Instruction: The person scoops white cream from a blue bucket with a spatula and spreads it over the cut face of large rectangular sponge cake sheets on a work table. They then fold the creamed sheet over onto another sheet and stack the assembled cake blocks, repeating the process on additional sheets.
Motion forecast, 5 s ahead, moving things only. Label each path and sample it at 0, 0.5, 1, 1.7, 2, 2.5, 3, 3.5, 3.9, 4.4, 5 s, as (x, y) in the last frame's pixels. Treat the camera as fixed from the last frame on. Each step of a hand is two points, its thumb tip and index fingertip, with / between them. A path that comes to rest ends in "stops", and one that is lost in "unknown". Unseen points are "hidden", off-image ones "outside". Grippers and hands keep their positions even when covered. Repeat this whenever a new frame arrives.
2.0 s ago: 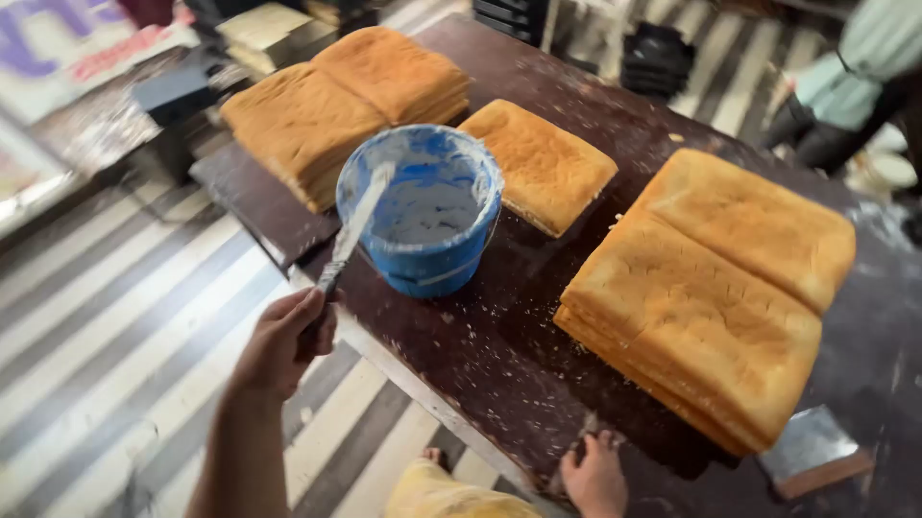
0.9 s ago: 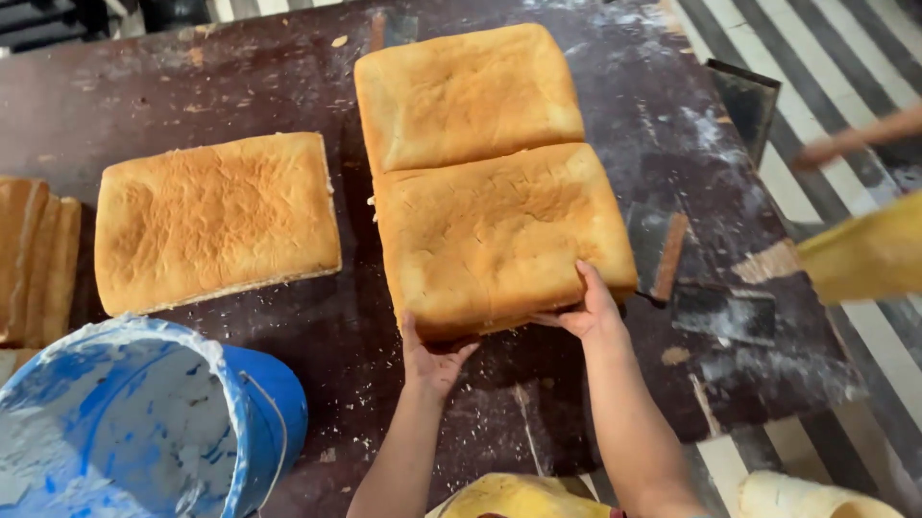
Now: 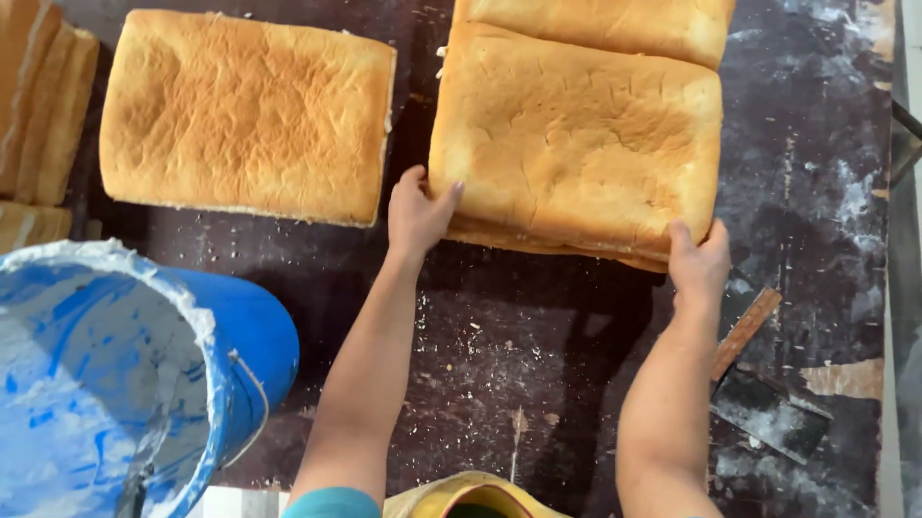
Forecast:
sponge cake sheet, bottom half: hidden hidden (407, 320) (480, 459) (468, 461) (468, 461) (443, 478) (435, 497) outside outside outside
sponge cake sheet, top half: (576, 141) (562, 203) (492, 453) outside stops
left hand: (459, 182)/(422, 169) (461, 242)/(448, 222) (387, 456)/(358, 425) (439, 433)/(427, 381) (428, 447)/(414, 394) (437, 433)/(429, 381) (352, 343)/(344, 325) (349, 329)/(347, 323) (339, 318)/(339, 318) (342, 309)/(340, 305) (328, 412)/(326, 403)
right hand: (681, 221)/(705, 217) (687, 293)/(684, 273) (607, 484)/(632, 487) (532, 413)/(574, 382) (519, 425)/(557, 390) (515, 421)/(553, 387) (573, 454)/(602, 440) (570, 467)/(600, 450) (569, 466)/(601, 451) (566, 476)/(598, 463) (572, 447)/(607, 435)

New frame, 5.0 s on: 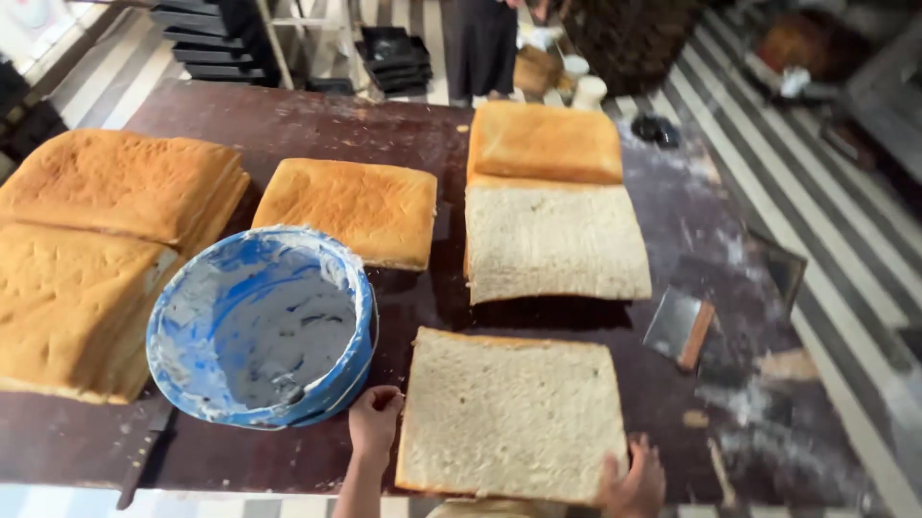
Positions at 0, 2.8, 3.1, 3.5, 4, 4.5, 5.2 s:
left hand: (402, 397)/(398, 393) (408, 430)/(403, 428) (398, 422)/(396, 420) (403, 433)/(399, 434) (408, 428)/(395, 435) (403, 428)/(399, 427) (404, 429)/(401, 428)
right hand: (606, 454)/(634, 436) (529, 449)/(526, 443) (527, 432)/(549, 407) (518, 435)/(551, 406) (521, 444)/(555, 415) stops

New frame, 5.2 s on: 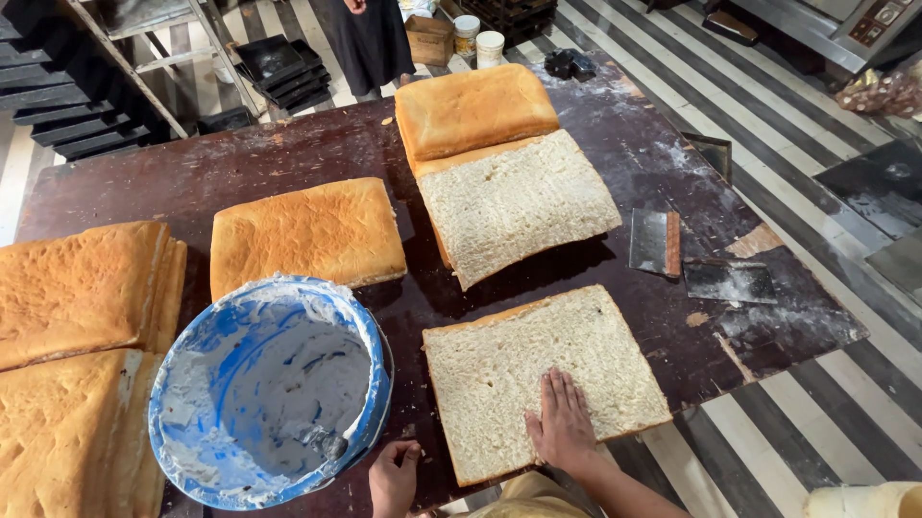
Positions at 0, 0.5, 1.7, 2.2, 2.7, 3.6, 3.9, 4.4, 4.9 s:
left hand: (416, 444)/(413, 444) (418, 445)/(409, 458) (412, 441)/(409, 443) (412, 442)/(409, 449) (411, 443)/(402, 445) (409, 439)/(403, 452) (398, 437)/(403, 450) (400, 435)/(399, 453) (404, 436)/(396, 463)

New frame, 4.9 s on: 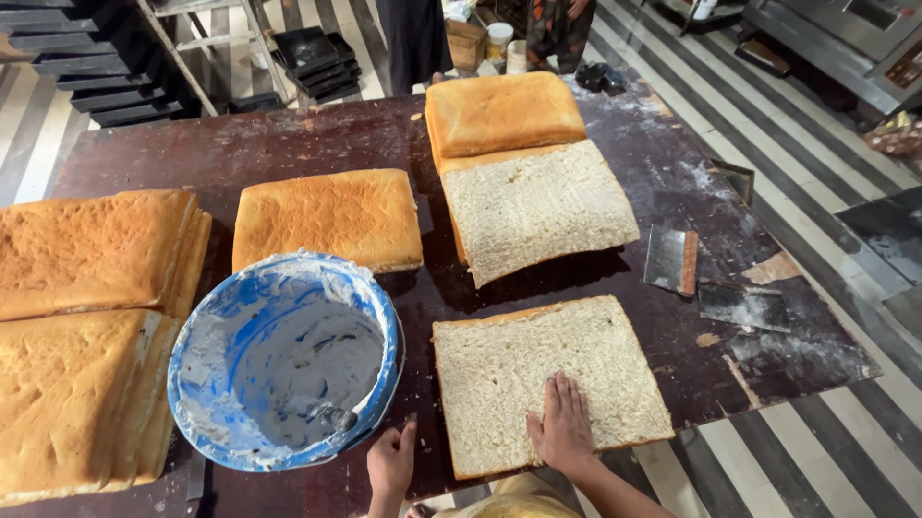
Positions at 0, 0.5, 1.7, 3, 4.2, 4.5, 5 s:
blue plastic bucket: (285, 361) (285, 361) (285, 359) (278, 430) (270, 440) (269, 443) (262, 448)
long metal spatula: (339, 417) (339, 417) hidden (191, 461) (191, 487) outside outside
left hand: (412, 424)/(402, 450) (401, 428)/(395, 431) (321, 415)/(322, 405) outside/(140, 483) outside outside outside
right hand: (531, 414)/(555, 376) (609, 245)/(578, 230) (363, 374)/(364, 356) (248, 383)/(241, 383) (250, 394)/(254, 384) (264, 384)/(274, 373) (281, 393)/(304, 377)

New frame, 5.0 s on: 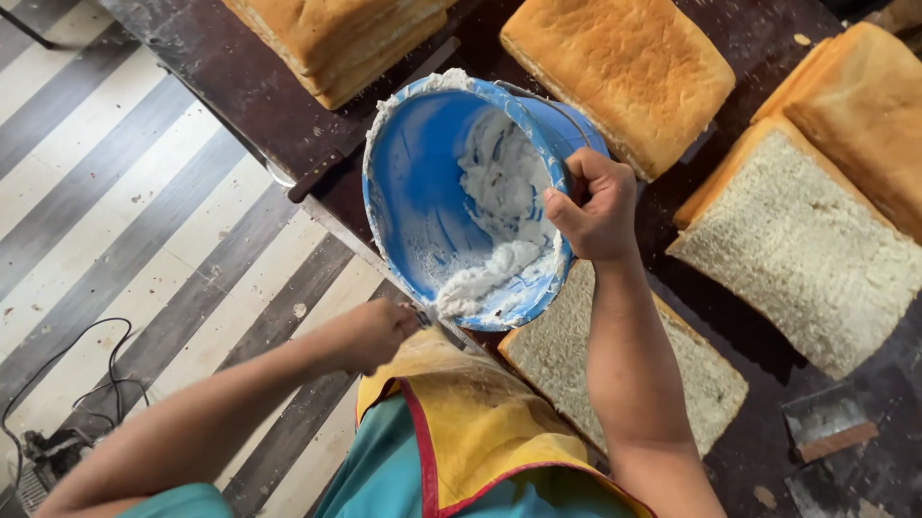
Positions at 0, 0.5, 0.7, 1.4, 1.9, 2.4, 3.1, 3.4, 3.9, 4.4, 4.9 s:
blue plastic bucket: (475, 201) (527, 145) (520, 156) (494, 120) stops
long metal spatula: (449, 305) (489, 248) (503, 217) (649, 375) (485, 365) (499, 338) (566, 334) (568, 311) (547, 354) (534, 332) (495, 256)
left hand: (405, 331)/(410, 343) (411, 320)/(436, 298) (406, 300)/(424, 266) (562, 381)/(591, 372) (432, 389)/(442, 366) (439, 351)/(439, 352) (492, 356)/(519, 338) (497, 323)/(519, 306) (465, 369)/(489, 353) (458, 339)/(480, 330) (338, 323)/(370, 279)
right hand: (549, 191)/(573, 200) (631, 198)/(630, 193) (585, 232)/(594, 229) (616, 431)/(661, 438) (656, 473)/(681, 458) (667, 480)/(680, 463) (598, 452)/(606, 437) (582, 427)/(592, 414) (611, 437)/(611, 429) (644, 451)/(665, 437) (642, 451)/(660, 434)

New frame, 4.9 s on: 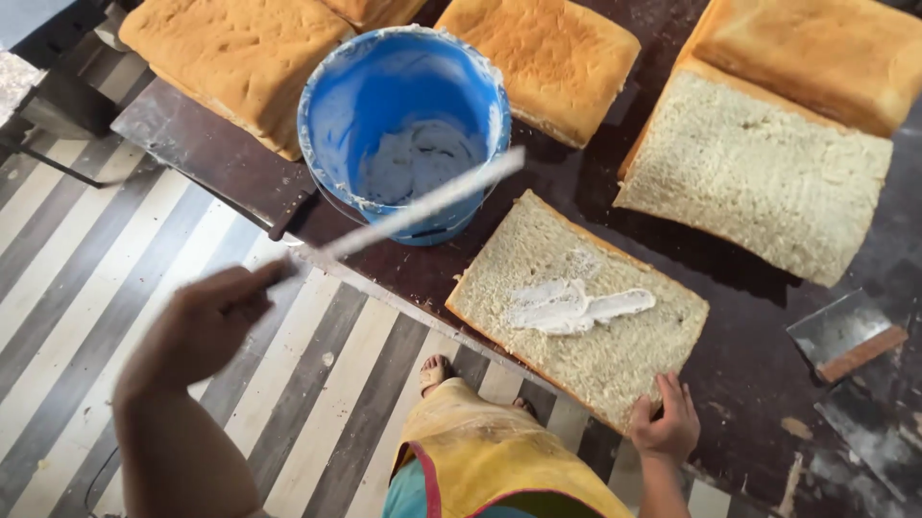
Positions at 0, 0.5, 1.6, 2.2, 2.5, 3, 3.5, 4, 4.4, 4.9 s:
long metal spatula: (392, 220) (392, 144) (510, 241) (403, 241) (343, 130) (390, 168) (402, 169) (422, 114) (488, 250) (468, 293)
left hand: (268, 299)/(287, 259) (363, 146)/(366, 143) (429, 314)/(440, 283) (311, 305)/(321, 282) (296, 166)/(289, 184) (357, 160)/(356, 162) (391, 164)/(372, 174) (350, 168)/(347, 197) (429, 321)/(440, 299) (416, 345)/(422, 327)

